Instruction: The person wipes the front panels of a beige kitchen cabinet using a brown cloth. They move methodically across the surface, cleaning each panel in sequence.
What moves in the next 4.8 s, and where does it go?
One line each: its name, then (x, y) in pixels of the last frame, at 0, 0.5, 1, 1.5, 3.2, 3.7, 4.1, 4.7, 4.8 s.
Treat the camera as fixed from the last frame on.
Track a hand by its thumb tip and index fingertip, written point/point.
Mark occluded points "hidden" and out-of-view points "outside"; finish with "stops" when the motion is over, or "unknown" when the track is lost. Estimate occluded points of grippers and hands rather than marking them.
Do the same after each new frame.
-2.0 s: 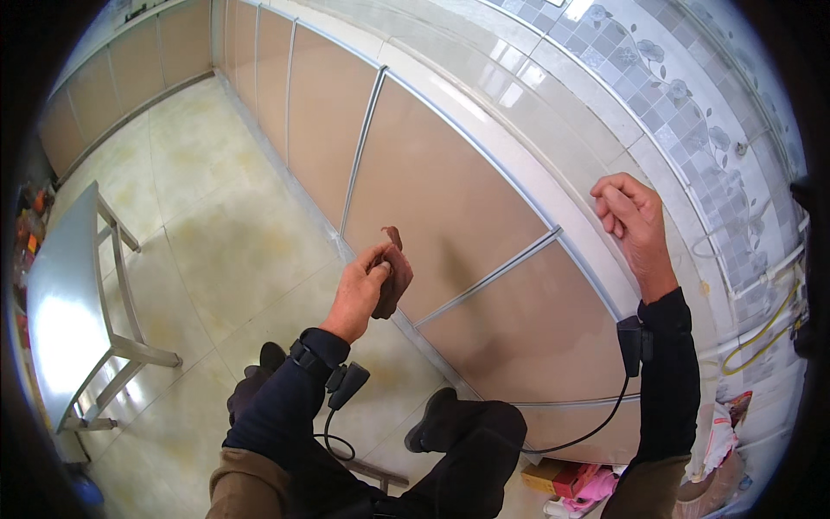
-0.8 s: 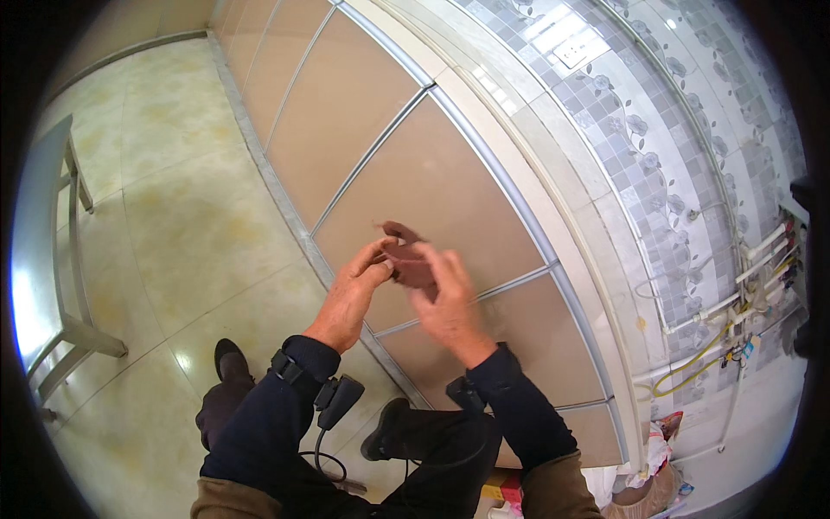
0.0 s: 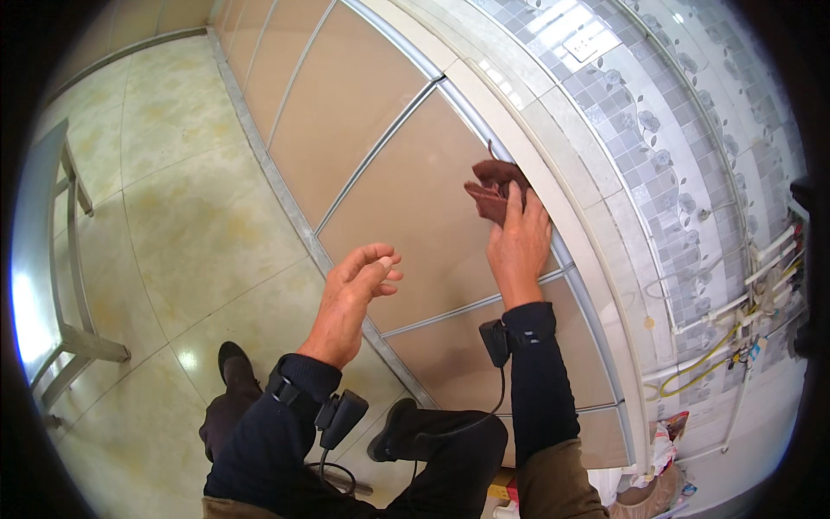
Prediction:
brown cloth: (497, 189) (443, 125) (489, 185) (521, 232) (450, 131) (445, 137) (439, 147) (460, 130) (443, 132)
right hand: (500, 225)/(516, 186) (460, 153)/(465, 119) (499, 218)/(511, 182) (521, 268)/(541, 229) (455, 157)/(463, 134) (458, 159)/(464, 135) (454, 151)/(468, 144) (463, 138)/(471, 120) (452, 140)/(461, 112)

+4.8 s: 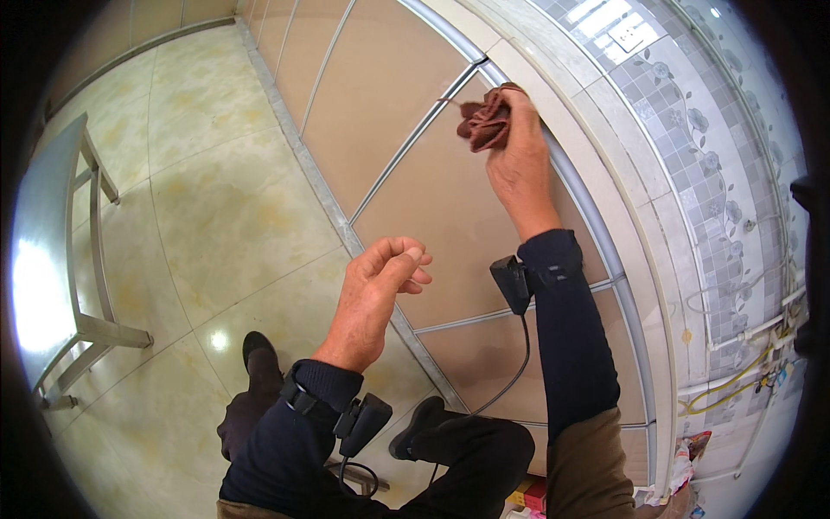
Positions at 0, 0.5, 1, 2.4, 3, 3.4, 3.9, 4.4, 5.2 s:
brown cloth: (488, 119) (457, 96) (472, 112) (545, 218) (580, 292) (584, 300) (606, 356) (614, 385) (622, 428)
left hand: (413, 250)/(423, 252) (409, 254)/(420, 255) (404, 250)/(415, 251) (398, 243)/(407, 246) (394, 242)/(404, 245) (395, 240)/(405, 241) (399, 245)/(407, 247) (391, 242)/(399, 243) (391, 246)/(398, 246)
right hand: (497, 129)/(507, 98) (482, 111)/(478, 72) (489, 111)/(490, 88) (555, 220)/(559, 187) (583, 289)/(599, 261) (589, 304)/(606, 277) (602, 349)/(628, 332) (609, 382)/(635, 367) (620, 426)/(648, 414)

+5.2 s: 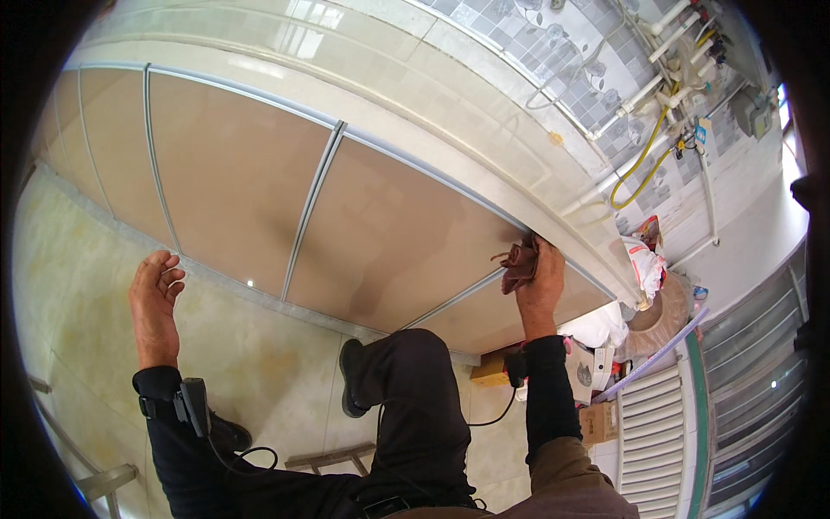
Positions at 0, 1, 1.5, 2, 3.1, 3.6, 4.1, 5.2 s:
brown cloth: (520, 263) (578, 294) (591, 301) (596, 304) (601, 307) (588, 296) (557, 272) (433, 193)
left hand: (151, 258)/(165, 252) (168, 257)/(177, 255) (175, 256)/(187, 252) (184, 254)/(194, 251) (183, 254)/(193, 253) (190, 258)/(202, 256) (177, 263)/(192, 259) (167, 264)/(184, 261)
right hand: (518, 262)/(539, 234) (578, 296)/(596, 277) (590, 304)/(605, 291) (595, 304)/(602, 296) (609, 305)/(615, 298) (599, 295)/(603, 289) (571, 267)/(574, 269) (433, 193)/(459, 182)

